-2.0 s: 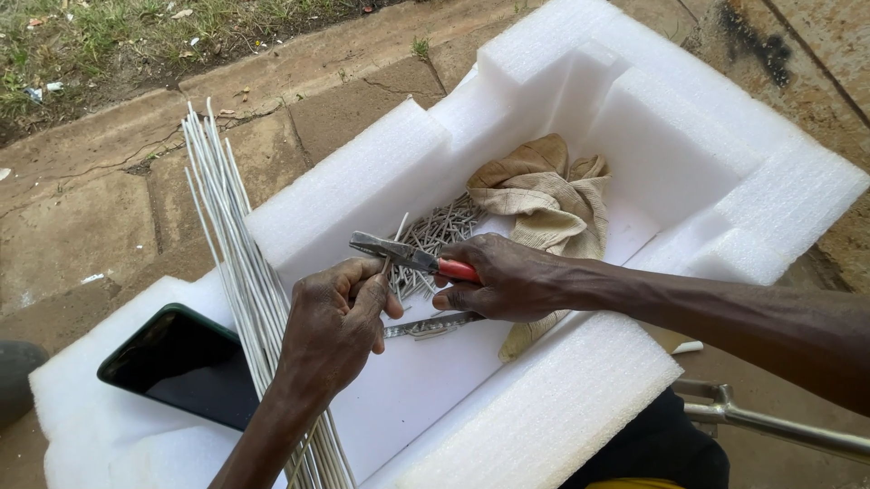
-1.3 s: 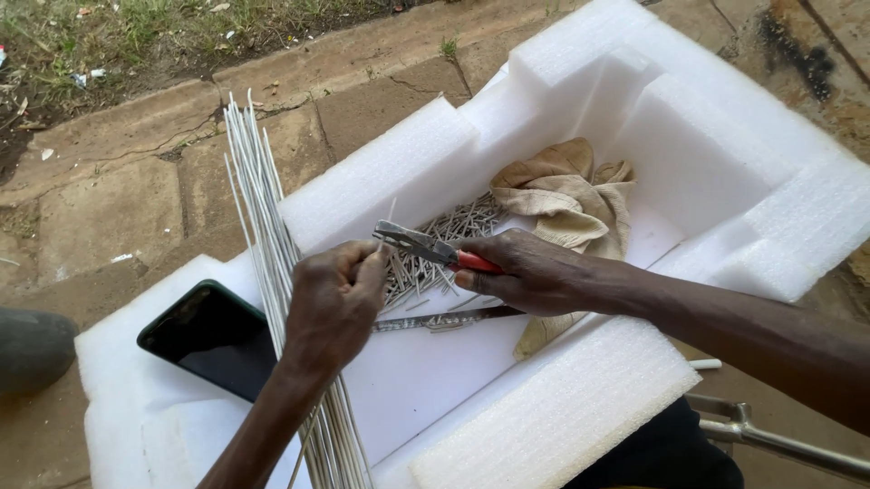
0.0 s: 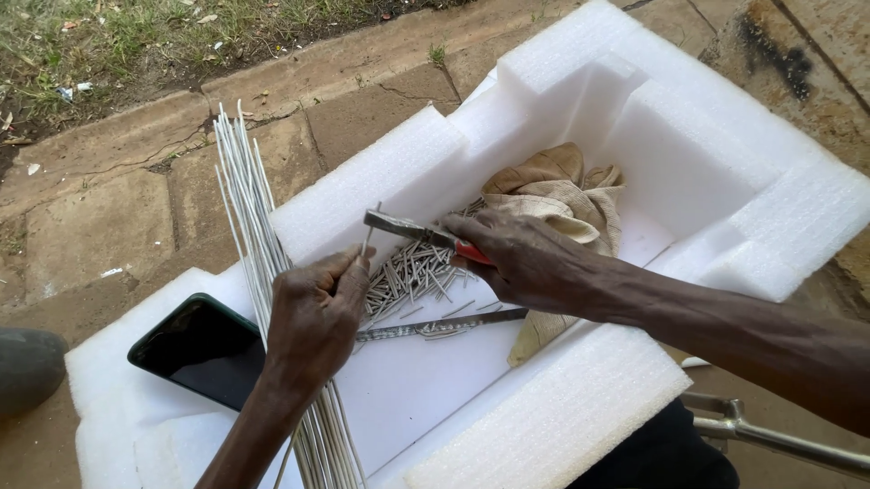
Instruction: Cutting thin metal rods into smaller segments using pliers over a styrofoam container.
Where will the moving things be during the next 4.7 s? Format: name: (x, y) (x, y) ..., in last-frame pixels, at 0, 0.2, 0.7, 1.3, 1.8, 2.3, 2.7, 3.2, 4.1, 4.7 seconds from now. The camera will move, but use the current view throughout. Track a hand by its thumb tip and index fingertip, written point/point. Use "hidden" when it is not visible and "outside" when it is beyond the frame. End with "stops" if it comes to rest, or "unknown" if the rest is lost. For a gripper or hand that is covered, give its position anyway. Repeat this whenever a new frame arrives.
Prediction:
red-handled pliers: (450, 243) (451, 244) (450, 254) (451, 262) (449, 259) (443, 274) (450, 245) (445, 263) (447, 263) (452, 250)
single thin metal rod: (364, 250) (371, 249) (367, 257) (359, 253) (354, 253) (373, 264) (378, 251) (397, 263) (401, 261) (372, 251)
left hand: (359, 261)/(381, 251) (364, 260)/(383, 250) (364, 268)/(383, 251) (350, 259)/(371, 235) (352, 262)/(367, 240) (370, 265)/(357, 218) (376, 262)/(384, 250) (392, 274)/(402, 261) (397, 268)/(409, 262) (370, 269)/(378, 252)
right hand: (460, 259)/(436, 231) (454, 269)/(450, 259) (465, 281)/(465, 284) (449, 272)/(468, 309) (447, 281)/(469, 307) (453, 294)/(458, 301) (447, 268)/(454, 282) (449, 286)/(451, 284) (452, 289)/(450, 289) (450, 272)/(449, 271)

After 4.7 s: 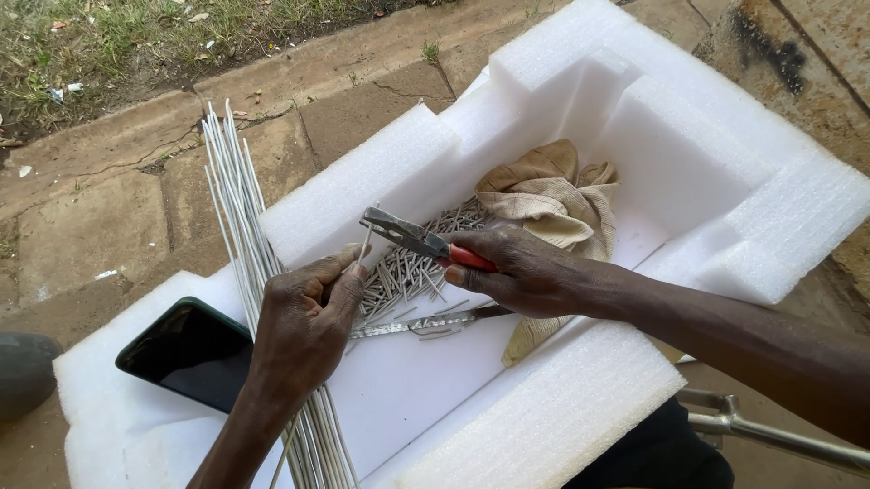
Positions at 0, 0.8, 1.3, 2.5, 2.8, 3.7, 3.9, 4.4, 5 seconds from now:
red-handled pliers: (443, 251) (444, 265) (447, 248) (441, 269) (449, 236) (440, 270) (443, 252) (437, 266) (437, 267)
single thin metal rod: (362, 254) (358, 253) (368, 252) (351, 260) (344, 250) (365, 266) (365, 253) (385, 260) (393, 263)
left hand: (359, 272)/(368, 254) (360, 268)/(362, 234) (351, 269)/(366, 248) (347, 272)/(355, 240) (340, 267)/(356, 239) (361, 274)/(356, 221) (362, 266)/(355, 225) (379, 271)/(393, 268) (387, 267)/(401, 291)
right hand: (441, 273)/(441, 273) (450, 286)/(444, 304) (456, 268)/(437, 249) (446, 286)/(443, 310) (451, 261)/(440, 239) (447, 292)/(445, 294) (451, 270)/(451, 275) (446, 287)/(440, 287) (439, 288)/(444, 285)

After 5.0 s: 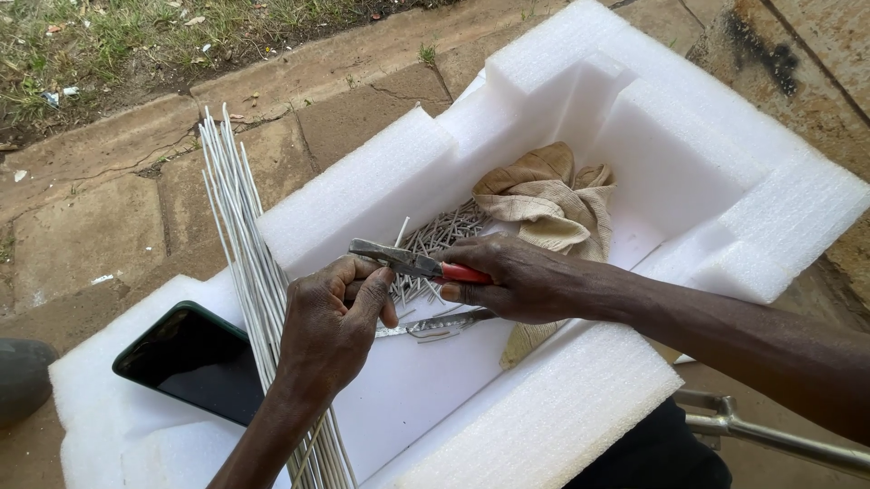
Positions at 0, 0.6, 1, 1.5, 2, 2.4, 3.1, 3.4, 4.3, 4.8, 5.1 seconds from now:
red-handled pliers: (435, 269) (439, 272) (436, 272) (444, 257) (448, 271) (444, 246) (445, 263) (444, 247) (441, 275) (438, 279) (440, 270)
single thin metal rod: (390, 265) (396, 262) (382, 260) (359, 255) (355, 258) (357, 249) (357, 264) (359, 255) (343, 253) (361, 264) (362, 265)
left hand: (385, 269)/(399, 293) (388, 269)/(399, 291) (378, 271)/(393, 282) (356, 265)/(371, 258) (358, 268)/(362, 248) (347, 259)/(366, 249) (356, 272)/(375, 256) (349, 264)/(362, 257) (340, 259)/(354, 243) (361, 269)/(358, 236) (365, 268)/(359, 233)
right hand: (436, 289)/(442, 287) (437, 300)/(453, 306) (440, 291)/(448, 299) (446, 276)/(457, 281) (462, 284)/(440, 312) (462, 270)/(444, 254) (458, 286)/(462, 292) (456, 263)/(448, 245) (450, 298)/(450, 298) (441, 302)/(457, 315) (447, 285)/(443, 287)

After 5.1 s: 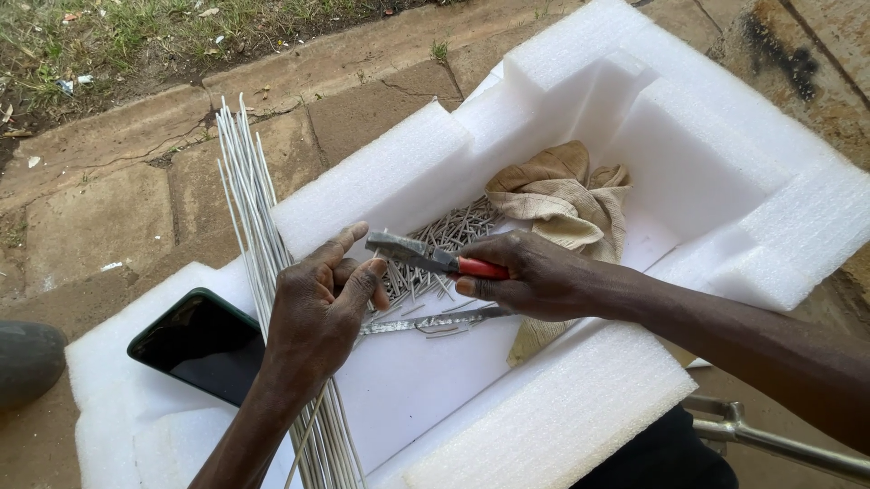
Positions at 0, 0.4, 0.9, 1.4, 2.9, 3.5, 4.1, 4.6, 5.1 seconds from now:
red-handled pliers: (451, 265) (456, 245) (450, 259) (450, 261) (455, 253) (460, 257) (460, 250) (461, 255) (458, 242)
single thin metal rod: (374, 257) (376, 248) (406, 254) (407, 256) (365, 240) (372, 251) (375, 247) (377, 250) (372, 245)
left hand: (377, 260)/(372, 225) (378, 258)/(388, 250) (400, 263)/(413, 268) (399, 265)/(415, 275) (360, 254)/(378, 256) (372, 263)/(382, 279) (375, 257)/(356, 302) (373, 256)/(388, 248) (364, 256)/(380, 251)
right hand: (459, 280)/(454, 282) (460, 266)/(457, 265) (452, 282)/(455, 280) (451, 283)/(456, 280) (459, 275)/(462, 280) (462, 281)/(484, 305) (462, 276)/(479, 283) (461, 277)/(482, 295) (469, 268)/(461, 245)

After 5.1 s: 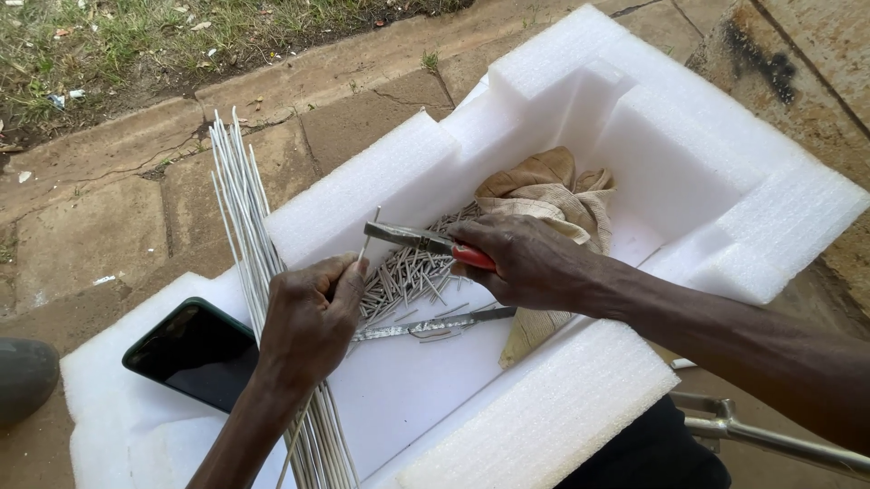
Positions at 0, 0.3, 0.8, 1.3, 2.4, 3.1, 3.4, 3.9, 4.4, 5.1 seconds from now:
red-handled pliers: (447, 247) (450, 251) (450, 255) (452, 232) (444, 263) (438, 258) (443, 251) (438, 265) stops
single thin metal rod: (363, 251) (364, 262) (351, 253) (356, 256) (362, 257) (371, 260) (373, 259) (392, 267) (396, 269) (398, 263)
left hand: (355, 262)/(371, 257) (360, 271)/(371, 268) (349, 257)/(363, 248) (353, 259)/(371, 246) (359, 262)/(371, 244) (380, 267)/(387, 263) (370, 275)/(381, 262) (384, 280)/(401, 276) (384, 276)/(403, 293) (391, 267)/(407, 292)
right hand: (459, 272)/(450, 250) (466, 265)/(445, 238) (448, 275)/(466, 305) (460, 233)/(431, 257) (448, 283)/(460, 291) (444, 280)/(439, 278) (449, 270)/(443, 268) (445, 285)/(443, 279) (446, 294)/(446, 287) (442, 306)/(461, 302)

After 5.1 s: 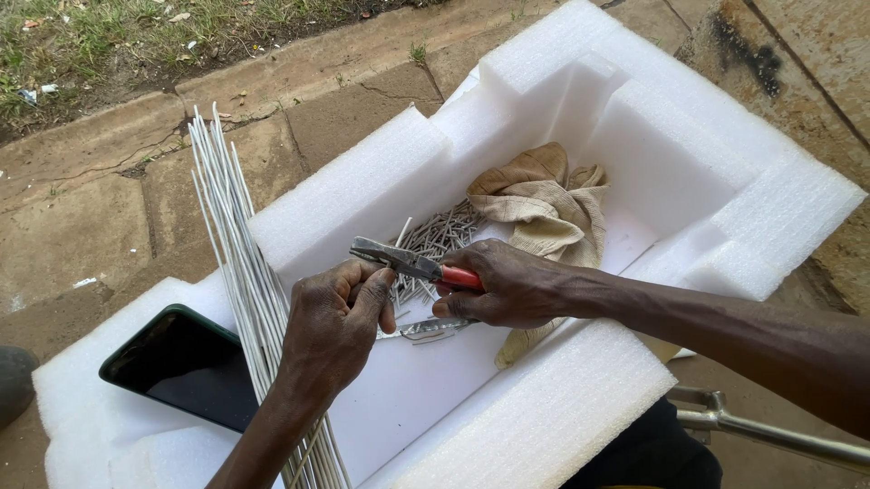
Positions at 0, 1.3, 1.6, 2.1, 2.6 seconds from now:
red-handled pliers: (435, 272) (444, 242) (456, 236) (460, 251) (445, 279)
single thin metal rod: (390, 266) (366, 236) (366, 225) (374, 247) (353, 263)
left hand: (383, 270)/(400, 295) (362, 247)/(386, 269) (357, 229)/(381, 240) (366, 254)/(385, 263) (344, 271)/(367, 259)
right hand: (436, 310)/(456, 304) (448, 271)/(452, 278) (459, 259)/(471, 260) (463, 276)/(479, 297) (444, 309)/(454, 328)

